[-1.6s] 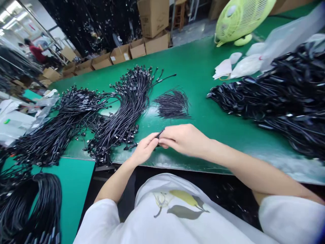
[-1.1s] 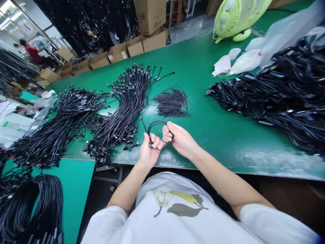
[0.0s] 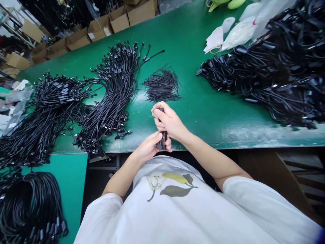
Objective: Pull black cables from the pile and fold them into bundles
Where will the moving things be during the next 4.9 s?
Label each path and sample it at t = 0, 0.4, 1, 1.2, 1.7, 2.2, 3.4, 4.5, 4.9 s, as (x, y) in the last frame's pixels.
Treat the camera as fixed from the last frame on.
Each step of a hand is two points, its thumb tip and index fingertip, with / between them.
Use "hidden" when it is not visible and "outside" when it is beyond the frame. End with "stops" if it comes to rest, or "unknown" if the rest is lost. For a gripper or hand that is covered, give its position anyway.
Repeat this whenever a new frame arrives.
black cable with connectors: (162, 134) (141, 122) (141, 119) (142, 121) (159, 132) (158, 142) (156, 122) (153, 121) (150, 143)
left hand: (165, 132)/(168, 137) (144, 119)/(146, 123) (141, 119)/(147, 122) (142, 119)/(146, 123) (162, 136)/(160, 139) (161, 138)/(162, 147) (157, 126)/(162, 127) (152, 128)/(153, 129) (156, 138)/(155, 143)
right hand: (153, 110)/(154, 111) (151, 128)/(152, 120) (145, 137)/(143, 139) (150, 141)/(145, 144) (157, 135)/(163, 135) (162, 141)/(164, 142) (166, 110)/(169, 110) (154, 129)/(153, 130) (156, 141)/(160, 140)

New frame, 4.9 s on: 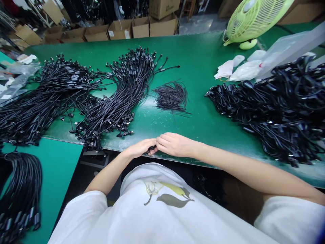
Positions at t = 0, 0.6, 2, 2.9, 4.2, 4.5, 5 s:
black cable with connectors: (153, 147) (162, 139) (169, 128) (167, 145) hidden hidden hidden
black cable with connectors: hidden hidden hidden hidden hidden (150, 114) (145, 79)
left hand: (160, 143)/(157, 148) (166, 143)/(162, 145) (160, 135)/(170, 144) (162, 142)/(167, 140) (125, 117)/(123, 115) (140, 136)/(142, 137) (96, 133)/(98, 135)
right hand: (160, 147)/(162, 147) (165, 144)/(166, 146) (168, 132)/(171, 139) (174, 136)/(168, 136) (214, 129)/(203, 118) (147, 122)/(142, 112) (196, 88)/(197, 92)

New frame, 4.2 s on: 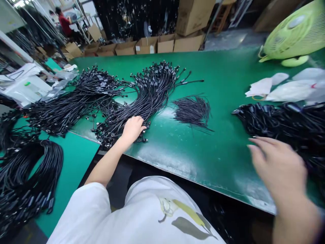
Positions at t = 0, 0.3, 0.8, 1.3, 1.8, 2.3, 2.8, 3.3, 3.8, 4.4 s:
black cable with connectors: hidden (169, 125) (169, 91) (174, 139) (163, 133) (176, 138) (179, 151) (185, 158) (188, 160) (182, 148)
left hand: (142, 123)/(141, 121) (156, 145)/(159, 146) (116, 134)/(117, 137) (156, 141)/(162, 147) (156, 131)/(161, 131) (171, 139)/(176, 145) (185, 160)/(174, 167) (186, 155)/(189, 166) (187, 153)/(194, 167) (183, 149)/(180, 156)
right hand: (244, 153)/(230, 138) (164, 133)/(160, 122) (224, 105)/(225, 109) (205, 140)/(205, 141) (186, 165)/(190, 170) (184, 132)/(181, 139) (183, 139)/(181, 142) (193, 132)/(181, 139) (199, 131)/(189, 139) (212, 133)/(212, 135)

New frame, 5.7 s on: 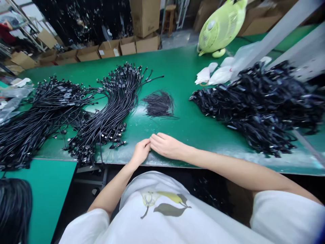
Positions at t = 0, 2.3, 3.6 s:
black cable with connectors: (150, 144) (158, 147) (166, 145)
left hand: (151, 145)/(153, 147) (165, 146)/(165, 150) (162, 140)/(164, 137)
right hand: (153, 147)/(152, 146) (159, 149)/(159, 152) (168, 146)/(167, 141)

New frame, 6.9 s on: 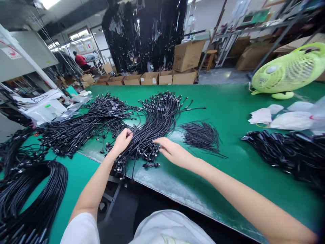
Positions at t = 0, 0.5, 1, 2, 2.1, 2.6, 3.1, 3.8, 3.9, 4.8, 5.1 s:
black cable with connectors: hidden (141, 122) (173, 173) (201, 182) (187, 168) (192, 173) (209, 189) (203, 186) (210, 196) (213, 195) (214, 199)
left hand: (131, 135)/(132, 134) (101, 143)/(103, 144) (151, 155)/(155, 154) (188, 184)/(194, 184) (169, 167)/(177, 167) (182, 165)/(187, 166) (200, 180)/(204, 189) (187, 175)/(196, 193) (194, 180)/(201, 198) (206, 197)/(210, 202) (207, 200)/(214, 202)
right hand: (162, 147)/(153, 142) (175, 96)/(180, 99) (204, 194)/(210, 202) (238, 180)/(237, 177) (243, 187)/(235, 180) (230, 220)/(227, 223) (217, 185)/(210, 186) (216, 191)/(209, 197) (222, 186)/(217, 197) (223, 188)/(215, 182) (222, 181)/(217, 178)

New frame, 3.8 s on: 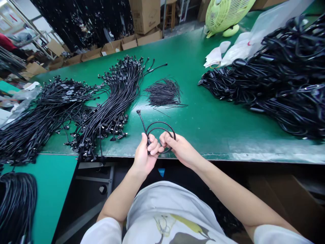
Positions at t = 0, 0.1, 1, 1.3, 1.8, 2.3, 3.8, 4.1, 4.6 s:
black cable with connectors: (159, 135) (164, 140) (166, 139) (168, 141) (162, 140) (156, 139) (155, 141) (153, 146) (144, 131)
left hand: (145, 132)/(154, 143) (150, 133)/(158, 145) (162, 143)/(169, 146) (164, 145)/(172, 145) (153, 143)/(161, 141) (143, 141)/(152, 134) (132, 140)/(140, 144) (134, 148)/(139, 153) (117, 137)/(122, 136)
right hand: (166, 134)/(166, 142) (170, 127)/(172, 139) (168, 128)/(165, 126) (168, 122)/(167, 122) (176, 132)/(168, 127) (170, 134)/(165, 124) (188, 134)/(186, 133) (193, 132)/(191, 133) (199, 134)/(194, 129)

